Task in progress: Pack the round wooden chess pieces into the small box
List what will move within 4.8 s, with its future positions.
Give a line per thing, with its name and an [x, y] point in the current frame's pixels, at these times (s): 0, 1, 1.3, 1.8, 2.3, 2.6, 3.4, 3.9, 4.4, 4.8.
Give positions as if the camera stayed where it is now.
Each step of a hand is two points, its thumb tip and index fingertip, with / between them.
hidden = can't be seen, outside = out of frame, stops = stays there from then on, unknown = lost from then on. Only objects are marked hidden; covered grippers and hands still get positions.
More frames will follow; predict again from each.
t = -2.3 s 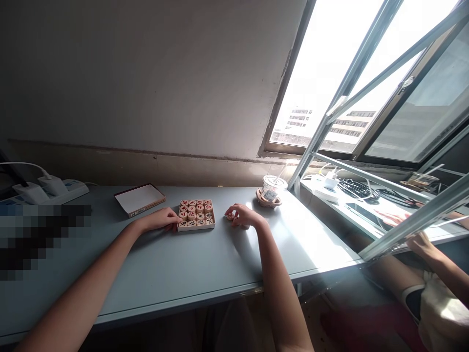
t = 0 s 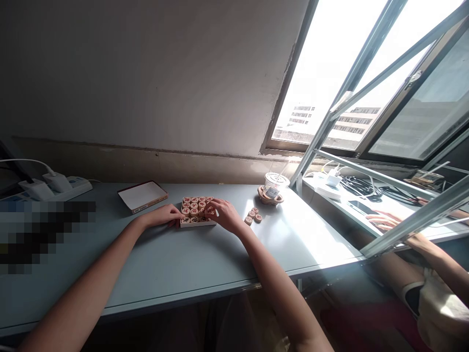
round wooden chess piece: hidden hidden hidden hidden hidden [227, 207] [188, 219] stops
round wooden chess piece: hidden hidden hidden hidden hidden hidden [237, 216] [229, 216] [223, 216] [210, 208]
right hand: [207, 213]/[206, 210] [213, 209]/[213, 206] [233, 204]/[241, 197] [229, 205]/[232, 200] [228, 207]/[226, 199] [225, 207]/[222, 204] [192, 221]/[185, 220] [221, 203]/[219, 204] [220, 216]/[223, 208] [209, 209]/[208, 203]

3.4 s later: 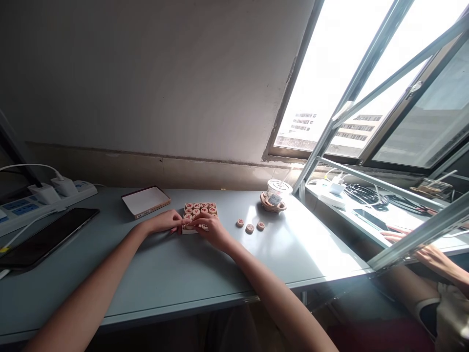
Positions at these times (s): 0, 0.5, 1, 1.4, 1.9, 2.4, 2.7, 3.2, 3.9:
round wooden chess piece: [240, 223] [232, 223] [225, 223] [213, 215] [196, 225] stops
round wooden chess piece: [250, 228] [250, 228] [250, 228] [250, 228] [250, 228] [237, 228] [228, 227] [209, 224] [204, 224]
right hand: [194, 227]/[187, 226] [224, 209]/[221, 210] [222, 223]/[225, 215] [212, 215]/[210, 210] [202, 225]/[199, 224] [246, 227]/[244, 225] [228, 231]/[228, 221] [209, 224]/[207, 220] [254, 228]/[249, 222]

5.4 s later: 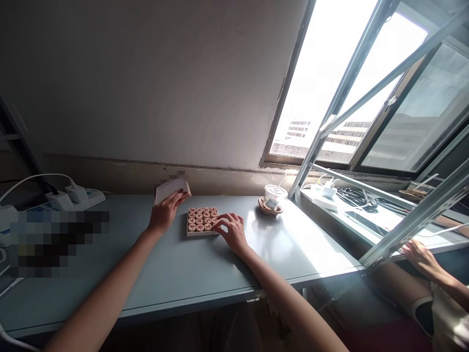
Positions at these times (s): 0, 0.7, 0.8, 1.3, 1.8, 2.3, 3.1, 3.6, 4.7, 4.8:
printed cardboard box lid: [172, 190] [198, 203] [201, 207] [204, 218] [203, 221] [203, 220] [162, 191] [146, 207] stops
left hand: [181, 200]/[184, 193] [180, 196]/[188, 197] [184, 198]/[190, 201] [190, 211]/[188, 219] [191, 213]/[186, 223] [189, 212]/[187, 212] [174, 204]/[181, 193] [185, 207]/[187, 204] [187, 212]/[193, 209] [187, 212]/[193, 209]
right hand: [216, 225]/[215, 228] [220, 205]/[219, 196] [218, 208]/[218, 198] [219, 216]/[222, 207] [218, 219]/[216, 217] [215, 218]/[220, 208] [217, 212]/[223, 198] [214, 210]/[211, 207] [223, 209]/[222, 205] [218, 212]/[217, 209]

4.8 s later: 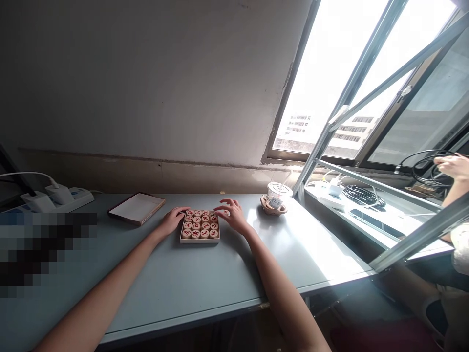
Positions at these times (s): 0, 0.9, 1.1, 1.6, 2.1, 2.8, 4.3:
round wooden chess piece: [214, 227] [214, 227] [214, 225] [224, 220] hidden hidden hidden
round wooden chess piece: [214, 234] [214, 234] [214, 234] [214, 234] [215, 234] [228, 223] hidden
round wooden chess piece: [214, 219] [223, 214] hidden hidden hidden hidden hidden
right hand: [217, 213]/[216, 210] [220, 215]/[220, 212] [214, 228]/[214, 223] [221, 220]/[223, 219] [215, 238]/[213, 231] [226, 224]/[230, 223] [233, 211]/[226, 206]

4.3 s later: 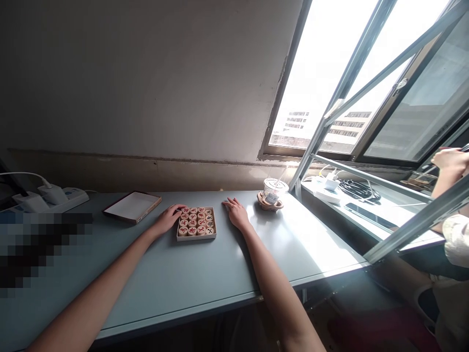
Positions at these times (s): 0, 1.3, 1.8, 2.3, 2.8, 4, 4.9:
round wooden chess piece: hidden hidden [204, 221] [206, 220] [232, 208] hidden hidden
round wooden chess piece: hidden hidden hidden hidden [204, 228] [208, 224] [232, 218]
right hand: [230, 207]/[222, 203] [208, 214]/[209, 210] [222, 211]/[216, 205] [208, 223]/[203, 217] [228, 208]/[229, 203] [213, 229]/[206, 222] [229, 222]/[224, 215]

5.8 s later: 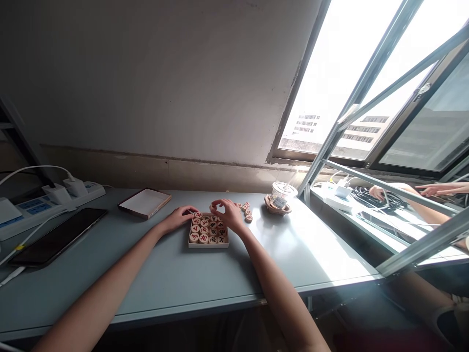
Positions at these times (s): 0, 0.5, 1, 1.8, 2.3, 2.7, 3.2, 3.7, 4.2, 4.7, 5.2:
round wooden chess piece: [204, 238] [204, 238] [204, 238] [204, 238] [204, 238] [201, 238] [226, 217] hidden hidden hidden hidden
round wooden chess piece: [214, 209] [235, 207] [238, 206] hidden hidden hidden hidden hidden hidden hidden hidden
round wooden chess piece: hidden [205, 231] [205, 231] [204, 229] [236, 214] hidden hidden hidden hidden hidden hidden
round wooden chess piece: hidden hidden hidden hidden hidden hidden hidden [196, 218] [197, 216] [229, 207] [228, 208]
right hand: [213, 209]/[213, 205] [238, 208]/[233, 204] [205, 226]/[203, 220] [206, 234]/[200, 230] [233, 213]/[232, 212] [207, 243]/[200, 236] [224, 218]/[223, 218] [211, 217]/[204, 208] [200, 216]/[197, 213] [228, 206]/[226, 206] [197, 224]/[192, 220]

